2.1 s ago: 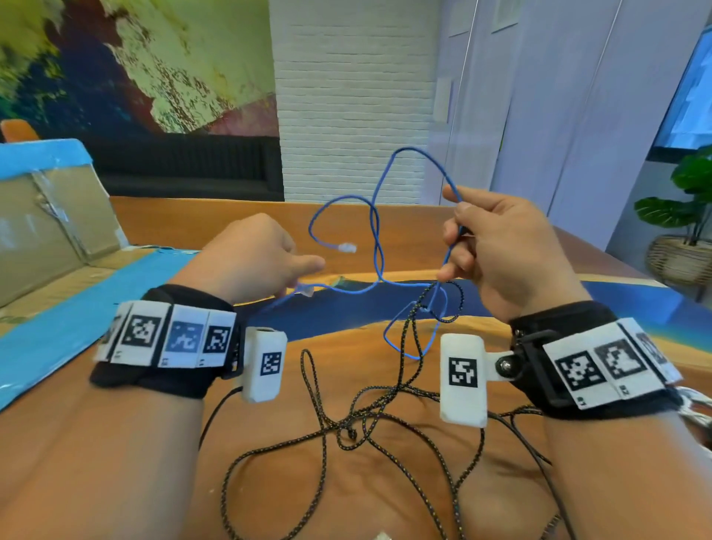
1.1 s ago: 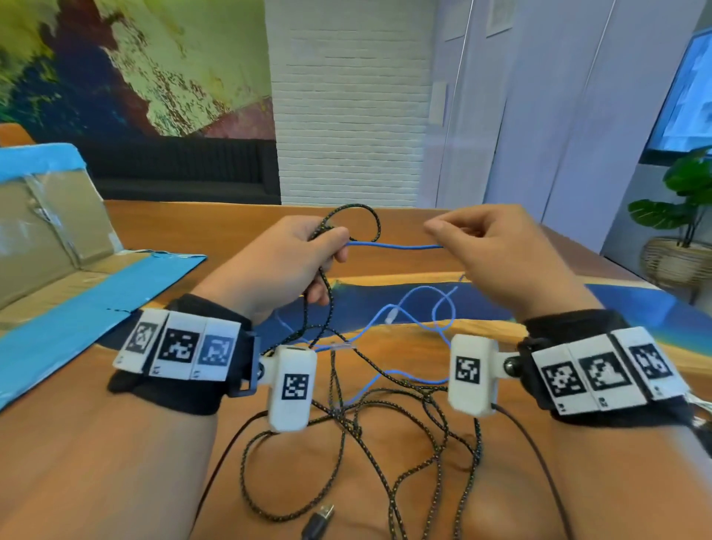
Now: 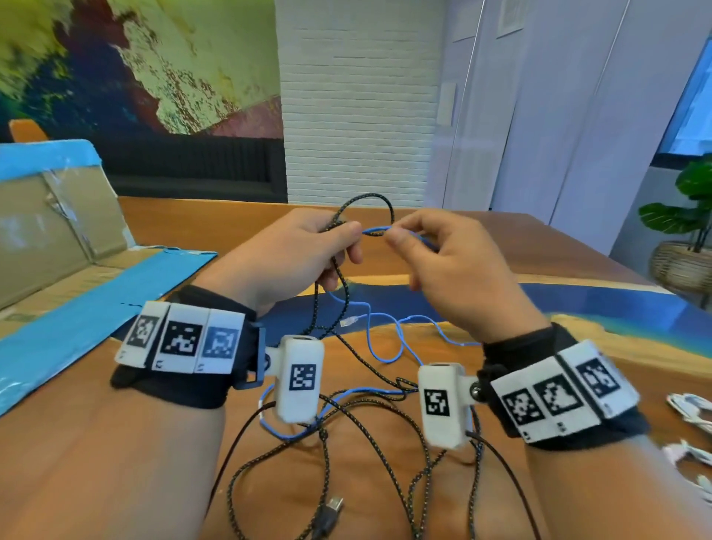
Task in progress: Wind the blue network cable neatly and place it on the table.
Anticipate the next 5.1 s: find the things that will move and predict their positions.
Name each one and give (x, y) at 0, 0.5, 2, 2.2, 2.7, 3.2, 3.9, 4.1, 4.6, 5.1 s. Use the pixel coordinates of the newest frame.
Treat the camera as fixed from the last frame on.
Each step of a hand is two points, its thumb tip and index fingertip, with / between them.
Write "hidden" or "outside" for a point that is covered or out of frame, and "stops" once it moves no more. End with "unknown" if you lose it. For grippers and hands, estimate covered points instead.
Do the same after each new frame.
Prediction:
blue network cable: (389, 320) (382, 320) (416, 298) (421, 298) (357, 235) (388, 263) (352, 274) (379, 249) (353, 221) (384, 259)
black braided data cable: (356, 406) (359, 419) (357, 430) (365, 435) stops
left hand: (356, 222)/(356, 261) (354, 230)/(349, 266) (343, 266)/(333, 258) (379, 236)/(362, 180) (323, 156)/(366, 150) (393, 244)/(402, 292) (359, 196)/(375, 188) (385, 223)/(402, 274) (327, 166)/(356, 154) (402, 231)/(405, 290)
right hand: (389, 230)/(386, 243) (505, 225)/(486, 230) (516, 176)/(495, 192) (455, 194)/(437, 209) (384, 258)/(361, 254) (411, 234)/(422, 248) (364, 279)/(360, 305) (425, 211)/(417, 229) (364, 281)/(359, 306) (411, 245)/(423, 248)

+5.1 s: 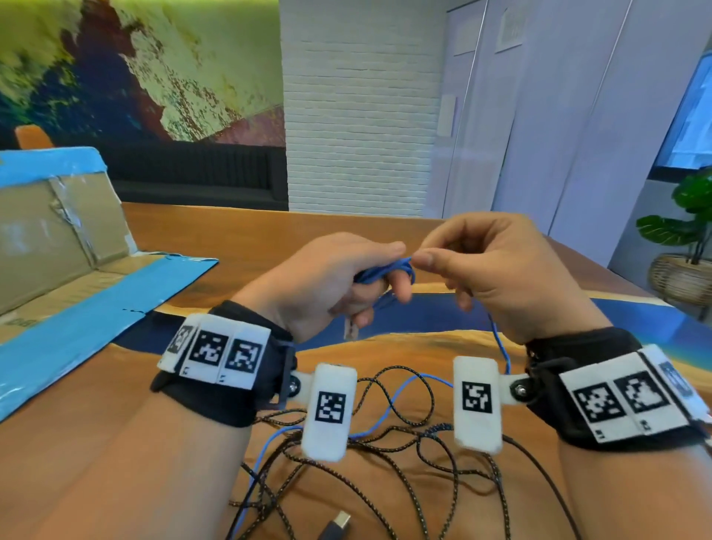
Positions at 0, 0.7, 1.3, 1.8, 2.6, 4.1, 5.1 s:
blue network cable: (387, 271) (392, 243) (370, 232) (395, 276) (340, 252) (279, 313) (347, 345)
left hand: (405, 243)/(407, 301) (371, 202)/(393, 220) (347, 189)/(384, 180) (408, 248)/(415, 301) (305, 222)/(337, 216) (253, 282)/(280, 277) (331, 303)/(327, 335)
right hand: (414, 257)/(426, 260) (441, 234)/(430, 240) (380, 274)/(376, 304) (428, 239)/(426, 252) (382, 305)/(368, 305) (325, 380)/(307, 378) (355, 335)/(347, 335)

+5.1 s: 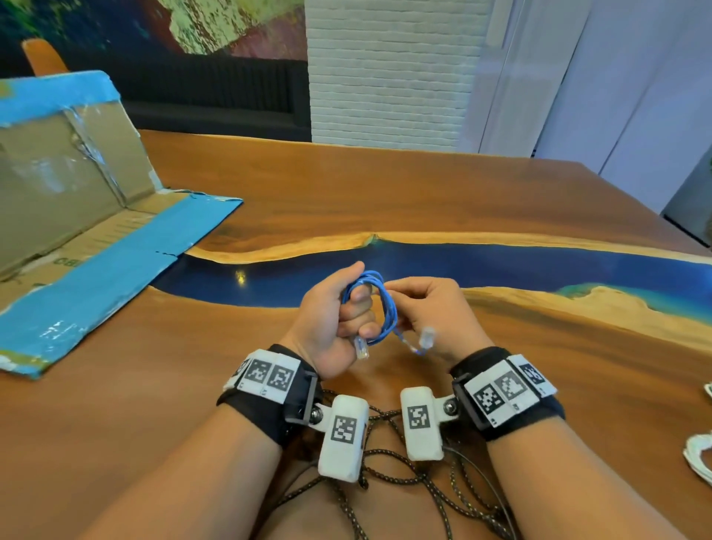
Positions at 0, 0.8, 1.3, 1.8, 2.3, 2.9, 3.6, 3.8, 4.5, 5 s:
blue network cable: (376, 306) (373, 304) (373, 302) (366, 302) (378, 304) (374, 294) (385, 295) (383, 296) (385, 300) (382, 290)
left hand: (361, 264)/(358, 299) (367, 268)/(370, 296) (358, 269)/(369, 293) (351, 263)/(366, 278) (362, 266)/(376, 283) (365, 265)/(375, 278) (368, 274)/(388, 273) (370, 278)/(387, 277) (374, 279)/(390, 278) (373, 285)/(382, 272)
right hand: (384, 295)/(376, 294) (378, 303)/(381, 281) (374, 309)/(387, 283) (403, 285)/(391, 268) (397, 295)/(389, 292) (375, 305)/(375, 299) (376, 307)/(382, 270) (377, 315)/(388, 270) (390, 302)/(376, 280) (396, 297)/(402, 286)

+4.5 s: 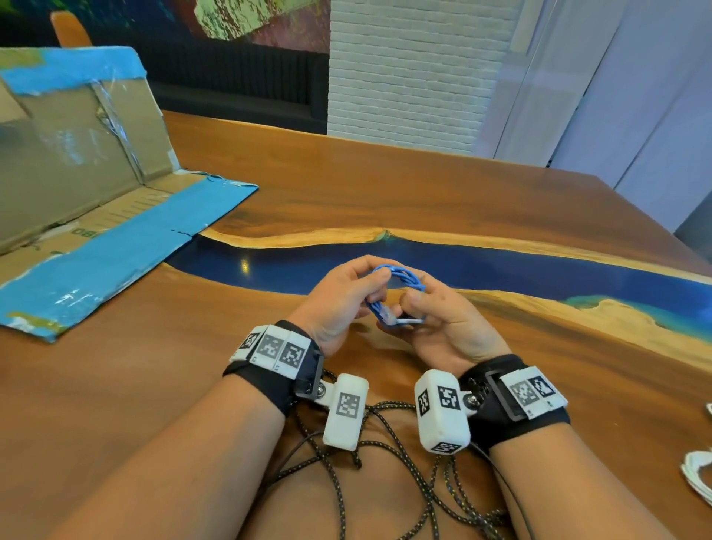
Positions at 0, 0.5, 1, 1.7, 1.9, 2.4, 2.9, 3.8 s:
blue network cable: (397, 293) (394, 284) (392, 280) (387, 260) (388, 258) (397, 265) (401, 266) (402, 279)
left hand: (388, 271)/(404, 272) (386, 277)/(396, 266) (376, 270)/(389, 259) (365, 250)/(382, 243) (370, 255)/(383, 242) (379, 264)/(392, 247) (380, 263)/(395, 251) (376, 275)/(392, 270)
right hand: (403, 295)/(389, 273) (408, 292)/(414, 281) (424, 281)/(419, 272) (405, 286)/(395, 283) (411, 284)/(396, 268) (410, 278)/(400, 273) (412, 280)/(406, 271) (411, 288)/(404, 276)

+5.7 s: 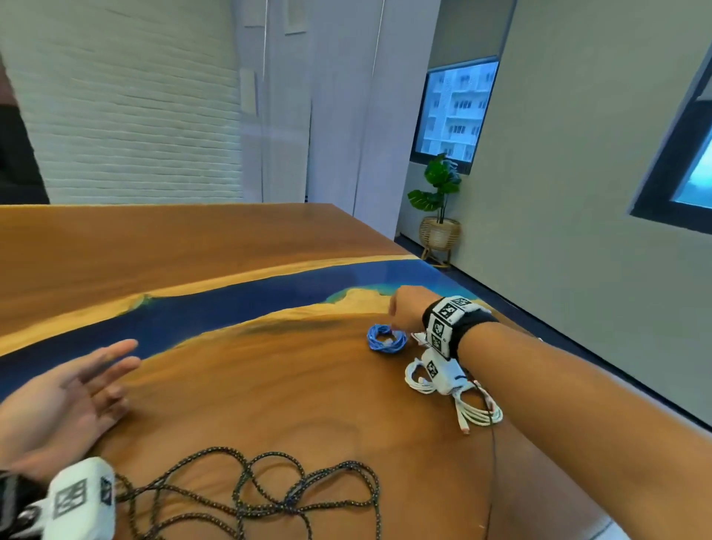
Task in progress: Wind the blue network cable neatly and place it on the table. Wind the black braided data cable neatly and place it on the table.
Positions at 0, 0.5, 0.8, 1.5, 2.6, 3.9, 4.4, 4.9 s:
black braided data cable: (267, 499) (267, 499) (215, 443) (220, 377) (238, 407) (252, 367) (266, 345) (219, 415)
left hand: (87, 348)/(120, 339) (91, 340)/(124, 334) (75, 330)/(111, 327) (107, 347)/(139, 327) (145, 349)/(155, 364) (44, 330)/(90, 339) outside outside/(12, 298)
right hand: (393, 324)/(399, 321) outside (258, 387)/(250, 403) (219, 318)/(187, 297) (290, 294)/(280, 304) (232, 314)/(227, 267) (268, 302)/(255, 308) (174, 417)/(151, 382)

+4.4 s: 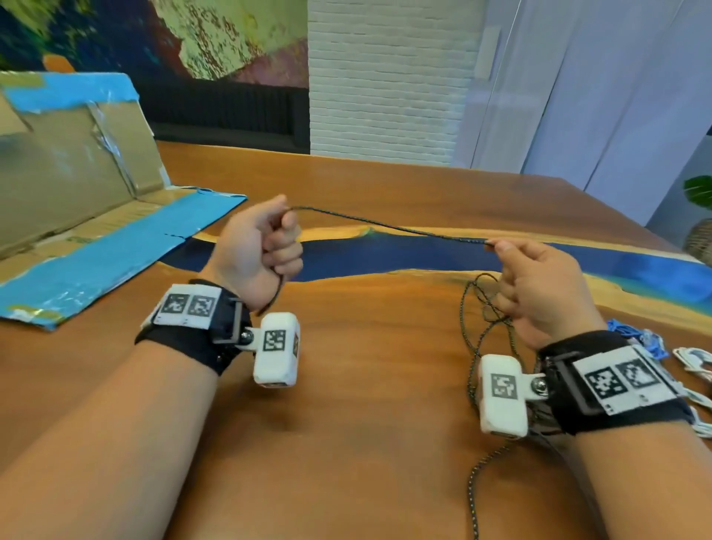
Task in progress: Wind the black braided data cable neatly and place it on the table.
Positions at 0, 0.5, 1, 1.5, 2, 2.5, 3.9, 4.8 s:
black braided data cable: (478, 292) (419, 339) (427, 287) (369, 296) (409, 270) (367, 303) (433, 281) (386, 270)
left hand: (287, 201)/(286, 227) (297, 199)/(320, 187) (376, 243)/(383, 265) (275, 187)/(295, 167) (392, 254)/(398, 301) (331, 210)/(349, 189) (396, 262)/(401, 293) (326, 200)/(362, 193)
right hand: (503, 243)/(485, 246) (399, 316)/(386, 282) (393, 283)/(385, 262) (388, 303)/(368, 309) (438, 257)/(424, 271) (373, 308)/(361, 327) (441, 254)/(426, 243) (410, 287)/(407, 317)

